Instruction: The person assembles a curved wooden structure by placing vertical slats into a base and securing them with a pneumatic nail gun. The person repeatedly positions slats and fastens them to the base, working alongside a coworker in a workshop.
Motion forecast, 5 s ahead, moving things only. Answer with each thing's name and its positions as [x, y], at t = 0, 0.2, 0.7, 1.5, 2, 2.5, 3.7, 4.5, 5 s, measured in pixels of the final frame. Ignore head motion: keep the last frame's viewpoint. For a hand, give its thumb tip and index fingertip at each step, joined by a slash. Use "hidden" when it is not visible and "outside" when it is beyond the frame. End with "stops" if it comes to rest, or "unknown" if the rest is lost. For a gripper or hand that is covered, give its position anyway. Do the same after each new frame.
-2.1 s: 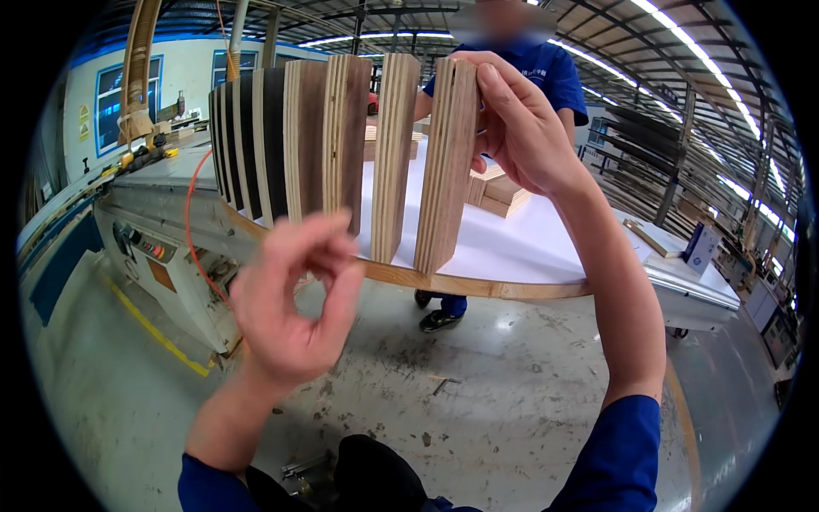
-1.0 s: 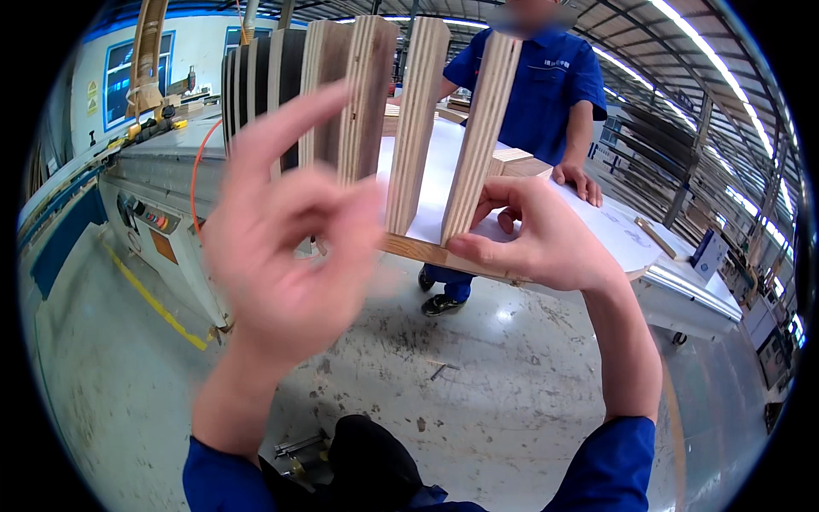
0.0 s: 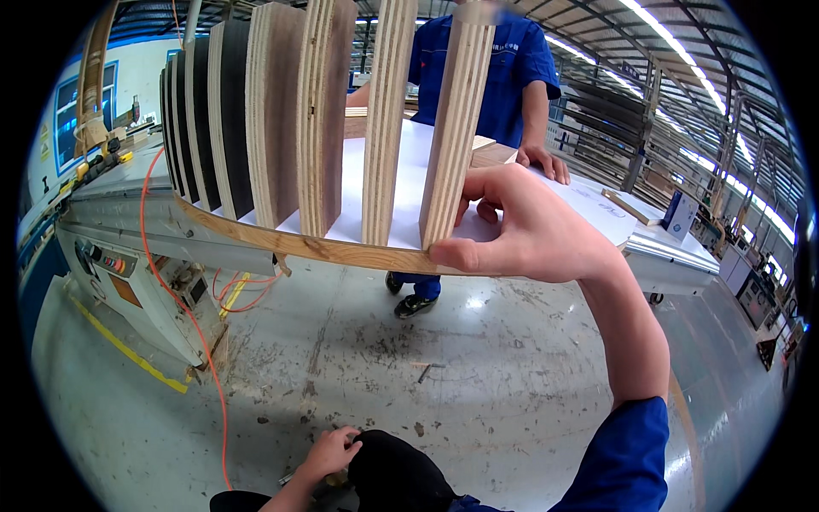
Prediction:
plywood slat: [456, 131] [455, 128] [456, 130] [458, 132] [451, 142] [446, 145] [453, 150] [451, 153] [445, 150]
yellow pneumatic nail gun: [333, 479] [333, 479] [333, 479] [333, 479] [333, 479] [333, 479] [321, 474] [359, 349] [365, 370]
left hand: [363, 444]/[359, 435] [361, 446]/[356, 436] [360, 447]/[355, 436] [360, 447]/[354, 437] [360, 449]/[354, 439] [360, 448]/[355, 440] [335, 493]/[325, 485] [339, 371]/[345, 379] [354, 403]/[360, 425]
right hand: [440, 254]/[457, 232] [439, 254]/[458, 231] [439, 253]/[453, 232] [561, 41]/outside [442, 42]/[424, 1] [426, 62]/[424, 21] [449, 64]/[447, 27] [441, 56]/[432, 24] [429, 56]/[425, 27]

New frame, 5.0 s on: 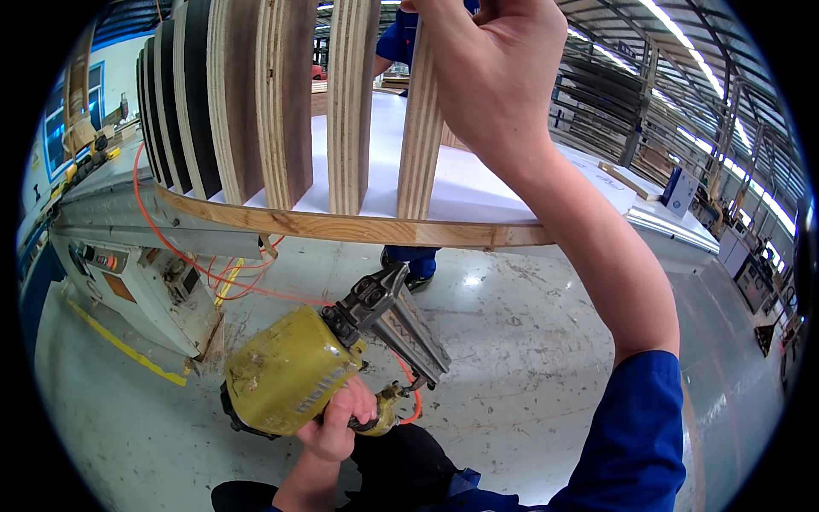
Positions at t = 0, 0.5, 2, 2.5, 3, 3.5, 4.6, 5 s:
plywood slat: [421, 109] [417, 109] [417, 132] [409, 135] [411, 124] [407, 117] [419, 105] [423, 87]
yellow pneumatic nail gun: [326, 358] [339, 359] [409, 341] [415, 343] [418, 350] [414, 353] [427, 364] [423, 370]
left hand: [340, 390]/[348, 412] [355, 386]/[359, 405] [383, 333]/[405, 329] [391, 330]/[413, 324] [389, 336]/[415, 328] [389, 339]/[413, 332] [396, 356]/[419, 347] [384, 357]/[405, 351]
right hand: [395, 6]/outside outside outside outside outside [399, 2]/outside [406, 16]/outside [405, 8]/outside

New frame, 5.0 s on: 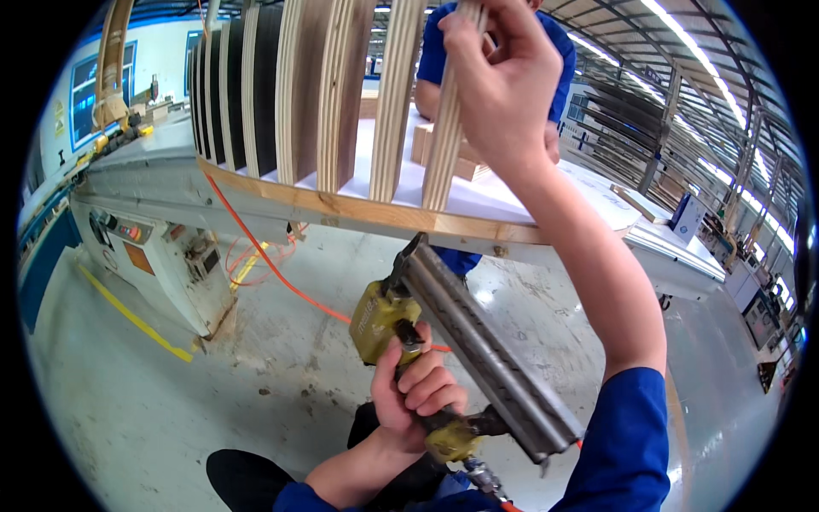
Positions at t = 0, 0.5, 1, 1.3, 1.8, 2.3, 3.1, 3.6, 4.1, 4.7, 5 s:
plywood slat: hidden [469, 130] [469, 130] [469, 135] [505, 103] [549, 128] [521, 117] [515, 116] stops
yellow pneumatic nail gun: [429, 343] [296, 357] [308, 398] [321, 406] [328, 413] [331, 416] [331, 416] stops
left hand: [394, 335]/[414, 330] [293, 370]/[308, 365] [320, 410]/[306, 406] [331, 419]/[316, 415] [336, 428]/[319, 421] [336, 430]/[321, 424] [337, 431]/[320, 425] [336, 431]/[320, 426] stops
right hand: [440, 42]/[442, 12] [423, 225]/[435, 176] [529, 149]/[506, 127] [495, 162]/[471, 128] [522, 96]/[525, 85] [565, 63]/[588, 59] [469, 165]/[469, 132] [490, 219]/[491, 190] [488, 219]/[506, 214] [479, 219]/[494, 206] [483, 220]/[503, 206]

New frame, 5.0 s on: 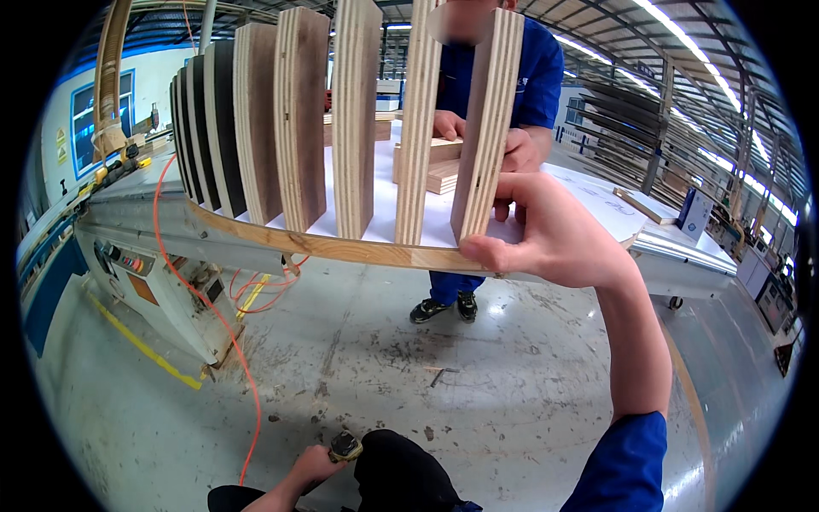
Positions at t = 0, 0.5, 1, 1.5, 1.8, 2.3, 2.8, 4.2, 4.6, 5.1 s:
plywood slat: [486, 131] [481, 131] [479, 134] [474, 133] [473, 135] [479, 136] [499, 139] [484, 153] stops
yellow pneumatic nail gun: [343, 449] [341, 449] [341, 449] [341, 449] [341, 450] [340, 449] [339, 450] [333, 430] [344, 375] [346, 380]
left hand: [347, 464]/[332, 458] [347, 465]/[330, 459] [347, 465]/[331, 459] [349, 466]/[330, 459] [349, 465]/[331, 459] [348, 465]/[329, 460] [347, 465]/[331, 459] [340, 444]/[327, 439] [344, 396]/[352, 395] [372, 411]/[375, 436]
right hand: [467, 249]/[492, 229] [478, 248]/[479, 225] [476, 249]/[476, 222] [474, 250]/[480, 222] [473, 250]/[475, 221] [483, 211]/[484, 197] [552, 7]/[500, 18] [473, 48]/[466, 60] [475, 49]/[465, 56] [470, 50]/[468, 42]

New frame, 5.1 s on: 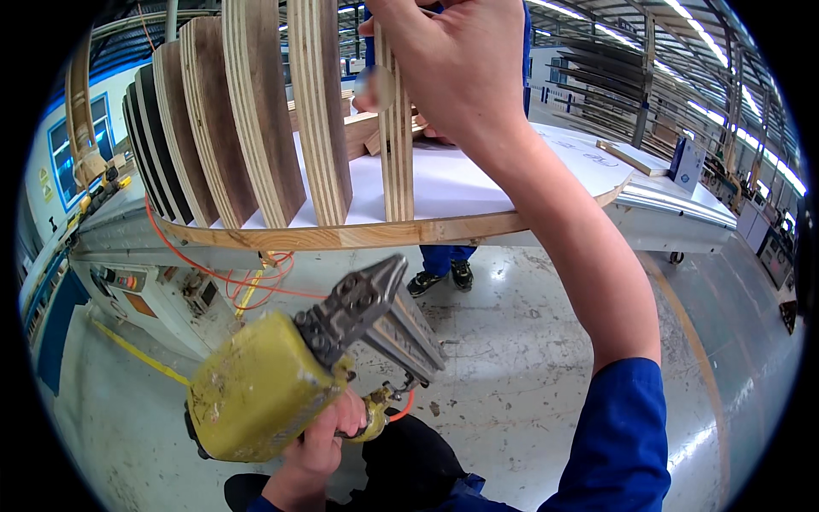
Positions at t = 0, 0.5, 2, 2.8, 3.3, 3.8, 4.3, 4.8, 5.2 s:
plywood slat: [395, 109] [392, 105] [396, 126] [395, 114] [394, 107] [394, 102] [393, 101] [391, 84] [391, 84]
yellow pneumatic nail gun: [301, 371] [297, 341] [422, 333] [418, 343] [416, 350] [418, 359] [422, 364] [343, 399] [158, 409]
left hand: [328, 401]/[339, 426] [314, 370]/[321, 322] [386, 319]/[407, 347] [393, 330]/[410, 350] [391, 338]/[407, 367] [388, 347]/[403, 402] [390, 344]/[406, 399] [326, 370]/[343, 365] [180, 425]/[197, 406]
right hand: [330, 4]/outside [324, 1]/outside outside [344, 7]/[344, 23] outside/[330, 3] [348, 10]/[336, 9] [347, 11]/[335, 15] outside [401, 237]/[414, 186]

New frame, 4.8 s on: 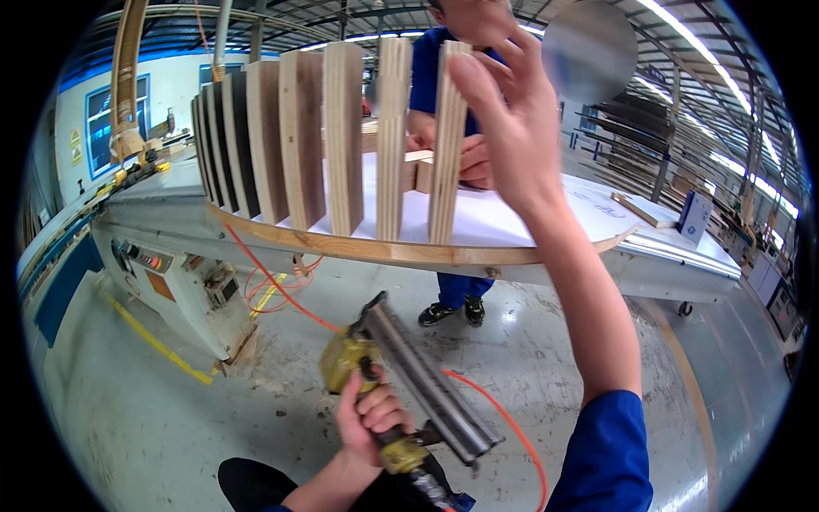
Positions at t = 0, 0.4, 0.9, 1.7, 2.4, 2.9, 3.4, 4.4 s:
yellow pneumatic nail gun: [381, 378] [188, 371] [296, 419] [313, 471] [321, 477] stops
curved wooden base with slats: [412, 211] [412, 211] [412, 211] [412, 211] [395, 226] [425, 209] [440, 210] [421, 214]
left hand: [352, 369]/[370, 365] [201, 396]/[222, 382] [310, 441]/[299, 436] [346, 471]/[334, 464] [289, 273]/[264, 246] [280, 247]/[267, 224] [293, 246]/[269, 227] [298, 237]/[269, 216]
right hand: [447, 78]/[481, 35] [442, 260]/[454, 223] [458, 267]/[482, 196] [501, 253]/[512, 238] [476, 257]/[487, 237] [462, 249]/[468, 239] [456, 263]/[466, 225] [458, 189]/[436, 173]

